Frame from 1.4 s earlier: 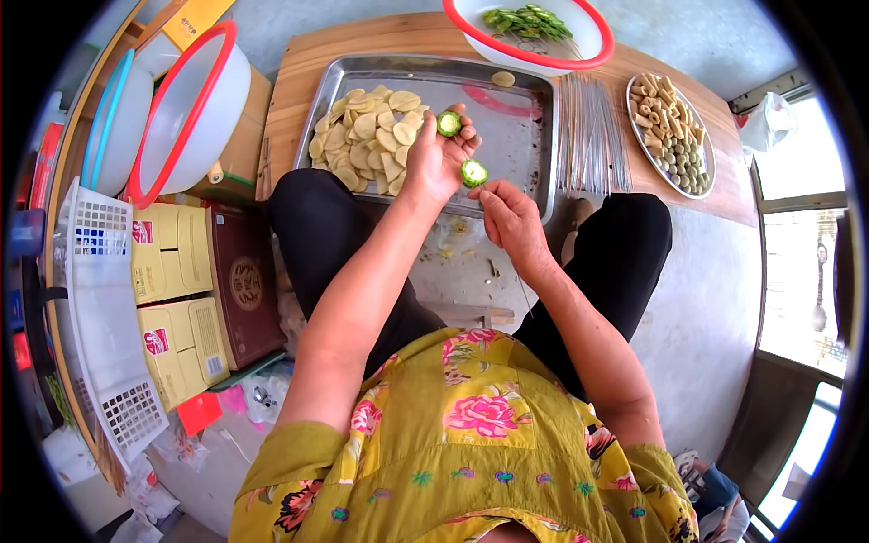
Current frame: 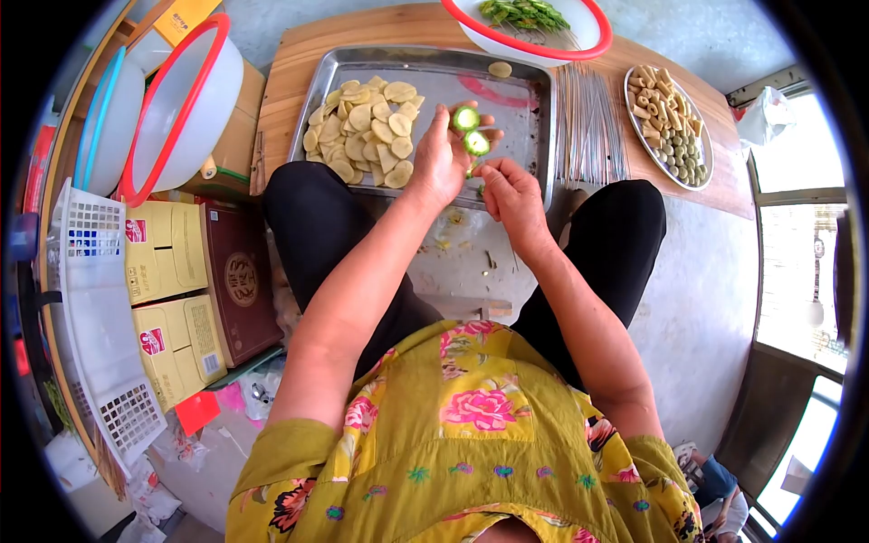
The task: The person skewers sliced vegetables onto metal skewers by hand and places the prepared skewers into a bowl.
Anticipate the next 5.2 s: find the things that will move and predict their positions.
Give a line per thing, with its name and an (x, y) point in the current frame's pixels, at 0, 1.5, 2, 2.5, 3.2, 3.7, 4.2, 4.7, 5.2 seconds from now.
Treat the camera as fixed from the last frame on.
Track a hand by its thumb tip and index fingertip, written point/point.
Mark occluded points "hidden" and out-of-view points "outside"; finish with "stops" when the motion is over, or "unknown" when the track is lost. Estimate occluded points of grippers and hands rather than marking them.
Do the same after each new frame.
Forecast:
thin metal skewer: (497, 190) (491, 194) (492, 196) (492, 196) (493, 196) (496, 191) (491, 194) (489, 192) (473, 192)
green bitter melon slice: (477, 143) (480, 166) (478, 169) (478, 168) (481, 170) (482, 161) (477, 165) (472, 165) (444, 146)
green bitter melon slice: (466, 119) (464, 142) (463, 146) (464, 146) (467, 144) (467, 137) (462, 140) (458, 139) (430, 122)
green bitter melon slice: hidden (433, 102) (429, 100) (431, 100) (438, 100) (446, 104) (442, 106) (442, 106) (416, 100)
left hand: (438, 106)/(470, 108) (416, 95)/(432, 97) (410, 95)/(426, 96) (413, 94)/(429, 96) (423, 92)/(438, 92) (431, 96)/(452, 96) (424, 98)/(453, 94) (424, 98)/(455, 99) (392, 95)/(430, 86)
right hand: (486, 170)/(478, 179) (493, 191)/(485, 201) (491, 192)/(481, 202) (492, 191)/(482, 203) (496, 192)/(484, 201) (496, 187)/(484, 196) (490, 191)/(481, 200) (485, 191)/(476, 199) (476, 198)/(467, 204)

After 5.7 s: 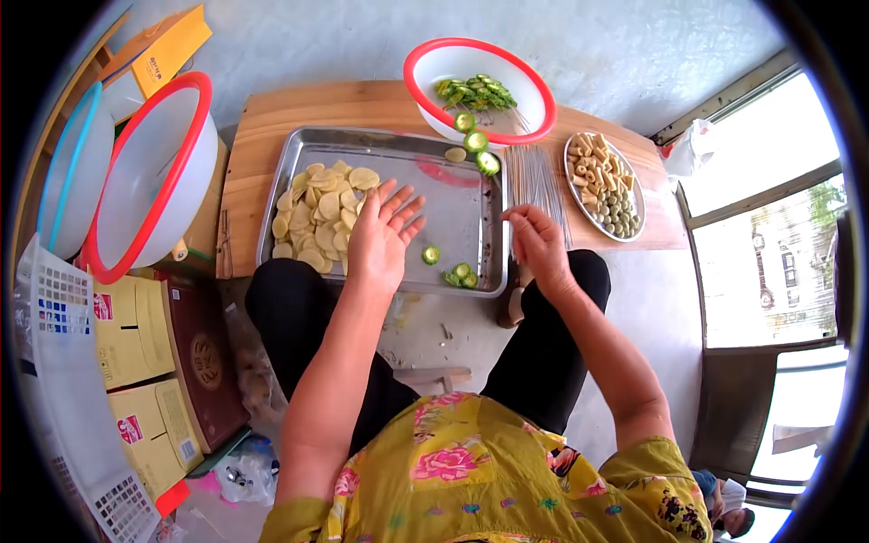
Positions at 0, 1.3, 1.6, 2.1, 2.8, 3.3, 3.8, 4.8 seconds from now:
thin metal skewer: (508, 204) (504, 106) (498, 104) hidden hidden hidden hidden hidden
green bitter melon slice: (487, 163) (492, 92) (489, 91) hidden hidden hidden hidden hidden
green bitter melon slice: (475, 141) (481, 84) (479, 83) hidden hidden hidden hidden hidden
green bitter melon slice: (464, 122) (469, 77) (468, 75) hidden hidden hidden hidden hidden
left hand: (370, 190)/(397, 184) (382, 192)/(404, 191) (381, 189)/(403, 188) (378, 193)/(401, 193) (407, 215)/(422, 216) (419, 223)/(432, 226) (428, 229)/(439, 231) (431, 233)/(442, 236)
right hand: (513, 217)/(502, 221) (500, 118)/(502, 113) (491, 108)/(495, 109) (568, 187)/(566, 193) (539, 230)/(545, 229) (544, 231)/(542, 234) (531, 241)/(536, 239) (536, 236)/(539, 235)

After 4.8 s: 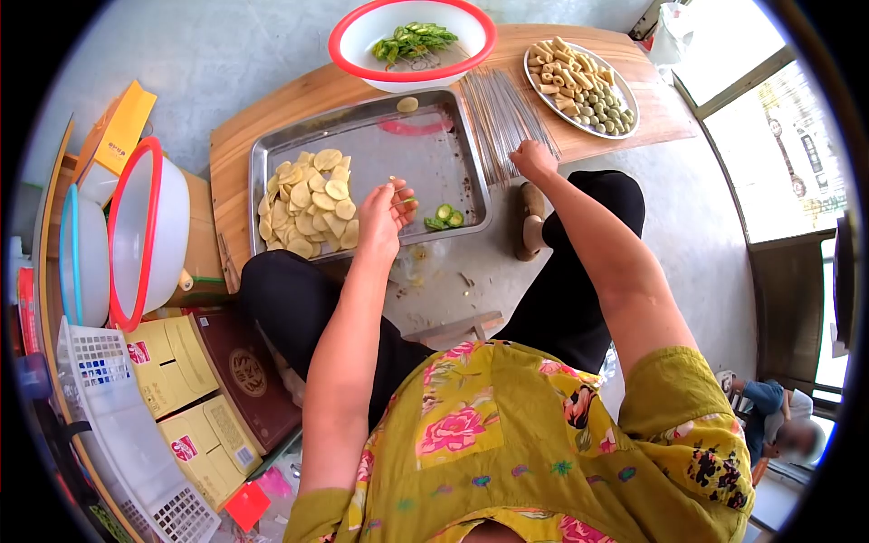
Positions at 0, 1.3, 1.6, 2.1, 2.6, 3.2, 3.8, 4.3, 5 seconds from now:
thin metal skewer: (511, 130) (448, 213) (489, 208) (511, 232) (502, 234) (495, 239) (476, 246) (468, 242) (468, 244)
green bitter melon slice: (444, 212) hidden hidden (444, 212) (403, 194) (419, 179) (403, 161) (393, 160) (394, 160)
left hand: (388, 186)/(402, 185) (456, 205)/(464, 217) (473, 229)/(478, 241) (448, 220)/(450, 202) (411, 200)/(403, 185) (424, 193)/(420, 178) (395, 165)/(402, 151) (382, 163)/(394, 153) (380, 162)/(395, 151)
right hand: (514, 156)/(520, 155) (470, 205)/(466, 214) (491, 181)/(477, 189) (497, 180)/(481, 184) (488, 184)/(471, 188) (476, 197)/(459, 199) (451, 210)/(435, 209) (443, 215)/(426, 217) (441, 215)/(425, 218)

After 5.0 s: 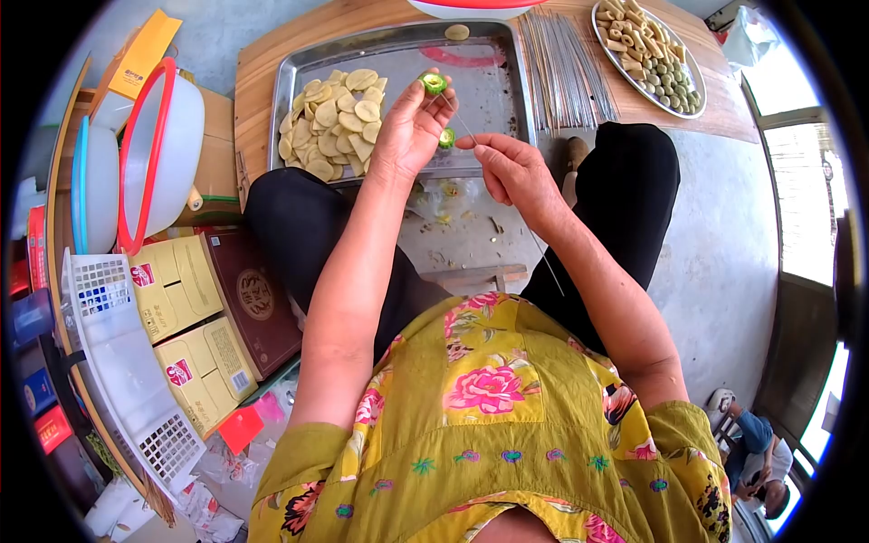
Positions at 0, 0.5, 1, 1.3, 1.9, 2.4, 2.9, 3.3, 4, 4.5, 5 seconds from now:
green bitter melon slice: (433, 84) (438, 84) (442, 83) (442, 83) (452, 87) (451, 92) stops
left hand: (415, 83)/(435, 74) (421, 82)/(437, 74) (425, 83)/(444, 73) (425, 84)/(443, 73) (430, 85)/(448, 74) (429, 85)/(455, 80) stops
right hand: (479, 149)/(460, 151) (480, 150)/(461, 149) (480, 146)/(460, 144) (481, 143)/(458, 142) (480, 143)/(459, 140) (478, 141)/(462, 135) (481, 145)/(463, 125) stops

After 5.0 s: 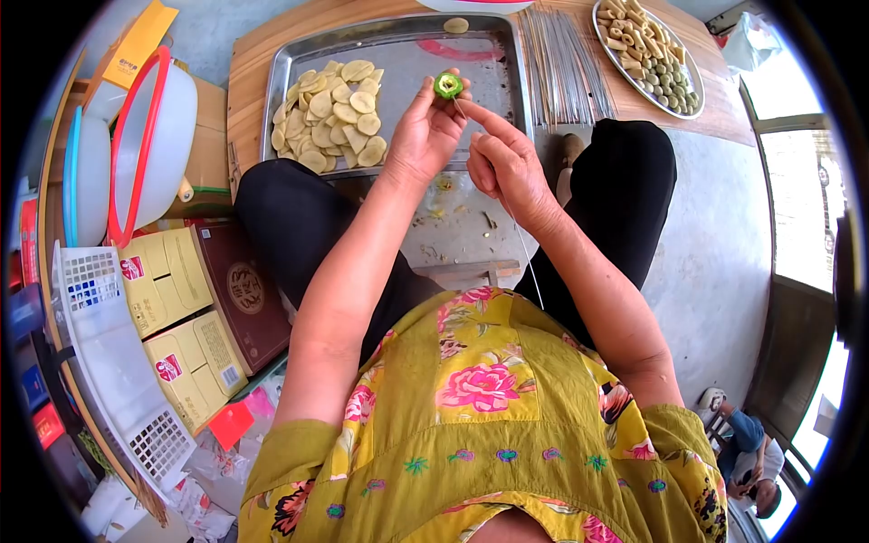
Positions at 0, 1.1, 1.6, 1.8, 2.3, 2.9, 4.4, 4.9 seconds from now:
thin metal skewer: (502, 189) (498, 177) (505, 177) (540, 145) (559, 154) (506, 168) (488, 168) (489, 165)
green bitter melon slice: (448, 86) (457, 88) (473, 97) (528, 80) (549, 86) (471, 117) (456, 131) (456, 123)
green bitter melon slice: hidden hidden hidden (491, 152) (496, 144) (419, 79) (405, 75) (419, 78)
left hand: (424, 78)/(453, 75) (431, 79)/(463, 78) (445, 82)/(475, 84) (470, 100)/(479, 102) (499, 154)/(491, 141) (403, 84)/(418, 75) (386, 77)/(404, 69) (402, 76)/(422, 69)
right hand: (479, 140)/(458, 113) (476, 125)/(463, 115) (482, 118)/(473, 125) (537, 97)/(525, 102) (554, 103)/(543, 104) (489, 135)/(477, 143) (475, 149)/(464, 155) (475, 141)/(464, 149)

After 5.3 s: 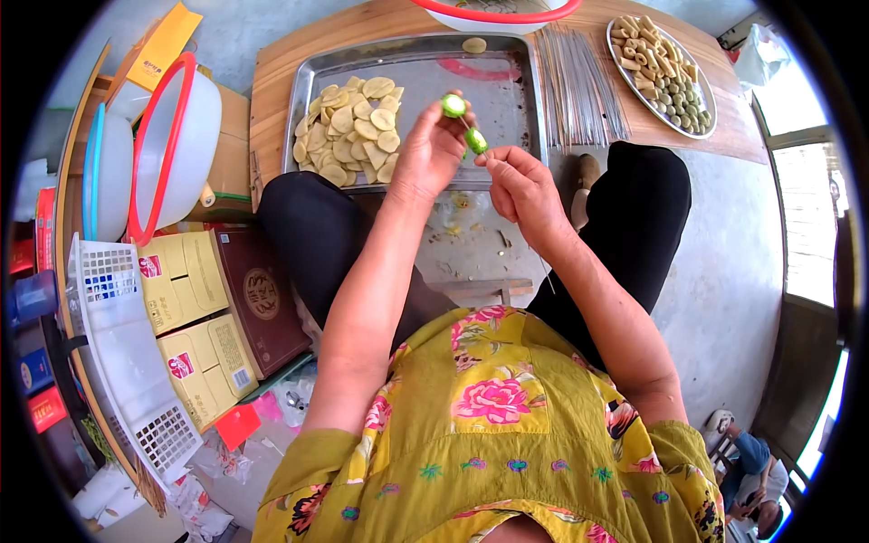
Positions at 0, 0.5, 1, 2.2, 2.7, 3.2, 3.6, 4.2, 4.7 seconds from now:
thin metal skewer: (505, 189) (506, 187) (528, 175) (508, 194) (505, 195) (505, 196) (507, 194) (503, 191) (495, 188)
green bitter melon slice: (477, 140) (478, 134) (506, 119) (479, 151) (476, 155) (475, 155) (479, 150) (476, 150) (471, 149)
green bitter melon slice: (454, 105) (462, 107) (496, 98) (464, 134) (460, 138) (461, 138) (464, 133) (461, 133) (454, 131)
green bitter melon slice: (459, 151) (459, 151) (459, 151) (432, 106) (429, 105) (432, 106) (447, 111) (444, 109) (438, 108)
left hand: (435, 102)/(457, 96) (443, 105)/(466, 98) (437, 114)/(442, 114) (417, 103)/(429, 99) (411, 103)/(429, 99) (415, 102)/(432, 99) (429, 103)/(445, 101) (425, 103)/(447, 101) (418, 101)/(441, 99)
right hand: (492, 163)/(482, 170) (489, 154)/(482, 159) (512, 144)/(507, 146) (493, 176)/(491, 175) (490, 181)/(487, 178) (490, 179)/(488, 177) (493, 177)/(491, 175) (491, 177)/(493, 173) (486, 176)/(488, 170)

